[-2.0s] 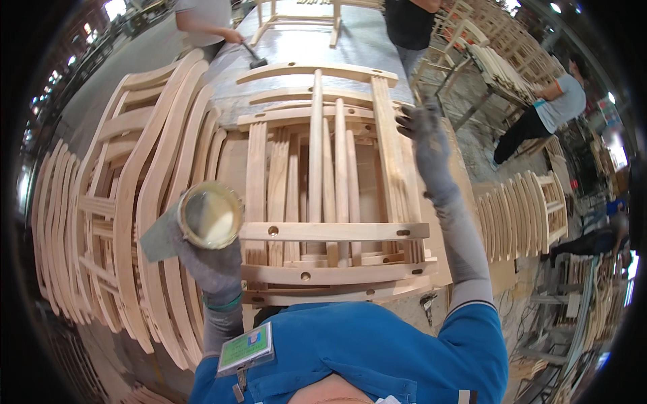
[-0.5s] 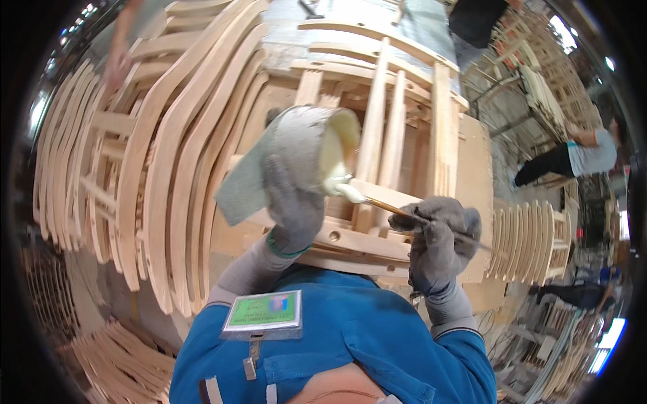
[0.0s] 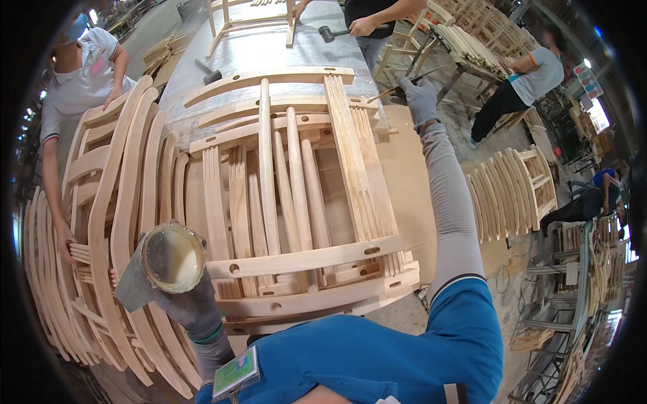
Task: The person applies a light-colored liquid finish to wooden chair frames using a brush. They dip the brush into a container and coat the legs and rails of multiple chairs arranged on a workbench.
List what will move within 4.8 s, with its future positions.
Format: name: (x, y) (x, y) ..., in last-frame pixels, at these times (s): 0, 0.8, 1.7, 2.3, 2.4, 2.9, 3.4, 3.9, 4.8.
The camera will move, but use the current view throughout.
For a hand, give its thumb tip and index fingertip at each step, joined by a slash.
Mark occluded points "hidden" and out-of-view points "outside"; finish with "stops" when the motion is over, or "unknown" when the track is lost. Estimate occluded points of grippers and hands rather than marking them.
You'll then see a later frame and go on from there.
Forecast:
white cup of glue with green pad: (172, 259) (158, 266) (159, 262) (171, 258) (186, 258) (279, 288) (297, 320) (319, 293) (278, 312)
thin wooden brush: (404, 85) (380, 78) (383, 92) (412, 94) (425, 106) (379, 303) (394, 315) (421, 340) (432, 278)
left hand: (144, 278)/(152, 238) (136, 282)/(140, 248) (136, 277)/(143, 242) (142, 278)/(153, 236) (155, 278)/(163, 234) (218, 285)/(249, 246) (313, 333)/(247, 318) (275, 321)/(275, 275) (261, 337)/(237, 300)
right hand: (401, 76)/(401, 82) (370, 73)/(377, 79) (375, 80)/(373, 84) (414, 92)/(409, 91) (424, 103)/(419, 101) (365, 305)/(367, 298) (412, 316)/(415, 307) (439, 345)/(436, 337) (430, 274)/(431, 272)

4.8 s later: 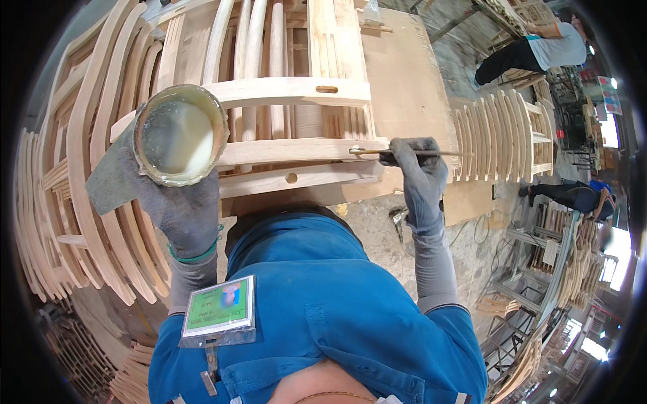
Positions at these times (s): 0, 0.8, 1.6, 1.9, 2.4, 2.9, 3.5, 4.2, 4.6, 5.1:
white cup of glue with green pad: (180, 136) (154, 165) (143, 177) (183, 192) (157, 239) (127, 326) (144, 385) (91, 344) (69, 306) (58, 292)
thin wooden brush: (406, 153) (406, 148) (441, 156) (330, 186) (232, 201) (157, 339) (114, 272) (86, 263) (70, 257) (56, 313)
wooden chair back frame: (69, 157) (69, 157) (69, 157) (69, 157) (69, 157) (69, 157) (86, 160) (91, 136) (63, 178) (55, 200)
left hand: (145, 160)/(139, 119) (151, 182)/(123, 148) (101, 217)/(114, 161) (139, 215)/(148, 168) (126, 259)/(138, 217) (128, 344)/(119, 322) (146, 394)/(139, 386) (92, 340)/(88, 342) (77, 308)/(66, 312) (56, 299)/(52, 281)
right hand: (405, 144)/(406, 145) (383, 143)/(388, 149) (438, 156)/(440, 148) (340, 191)/(360, 171) (237, 208)/(237, 204) (165, 341)/(156, 339) (112, 281)/(103, 251) (117, 244)/(112, 205) (75, 287)/(71, 250) (57, 309)/(52, 307)

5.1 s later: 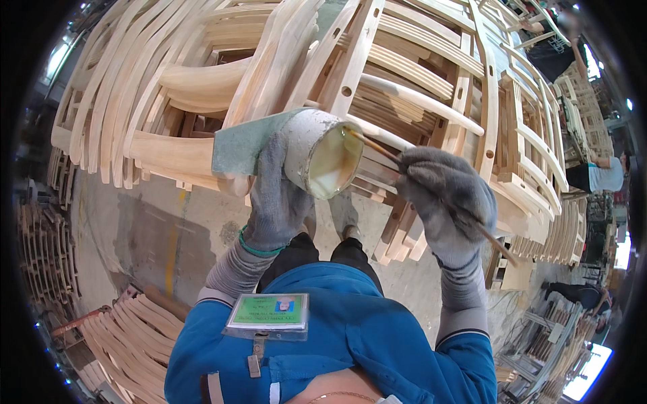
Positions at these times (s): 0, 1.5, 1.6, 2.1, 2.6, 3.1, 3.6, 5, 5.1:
white cup of glue with green pad: (321, 154) (257, 158) (247, 156) (235, 153) (227, 152) (250, 166) (234, 157) (188, 182) (188, 182)
thin wooden brush: (435, 190) (469, 180) (471, 183) (468, 186) (471, 189) (353, 203) (306, 218) (291, 89) (291, 89)
left hand: (276, 160)/(289, 123) (222, 167)/(227, 143) (235, 174)/(218, 143) (234, 175)/(206, 141) (193, 161)/(198, 139) (200, 179)/(220, 145) (221, 199)/(206, 154) (201, 191)/(166, 188) (204, 190)/(166, 186)
right hand: (405, 184)/(421, 169) (463, 169)/(463, 178) (466, 172)/(465, 179) (456, 176)/(458, 186) (464, 179)/(463, 186) (344, 205)/(361, 188) (316, 257)/(315, 229) (277, 108)/(287, 105) (279, 105)/(288, 104)

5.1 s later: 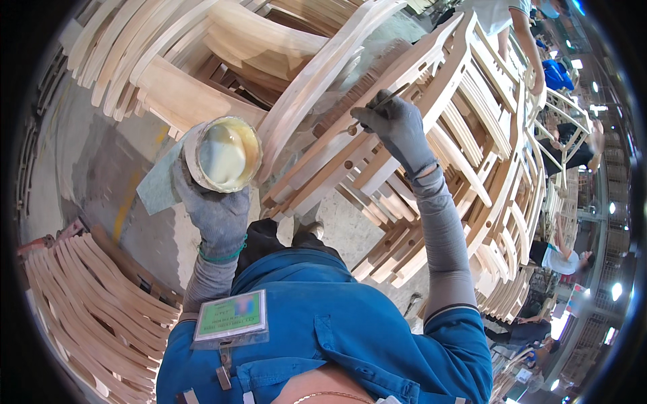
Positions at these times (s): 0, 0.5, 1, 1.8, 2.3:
white cup of glue with green pad: (223, 155) (292, 149) (365, 174) (367, 154) (319, 144)
thin wooden brush: (380, 105) (445, 192) (443, 244) (436, 246) (477, 68)
left hand: (243, 172)/(189, 148) (288, 176)/(254, 124) (301, 181)/(332, 119) (328, 158)/(336, 116) (343, 168)/(290, 126)
right hand: (361, 115)/(367, 116) (437, 191)/(447, 177) (451, 257)/(463, 242) (460, 261)/(454, 248) (478, 61)/(473, 63)

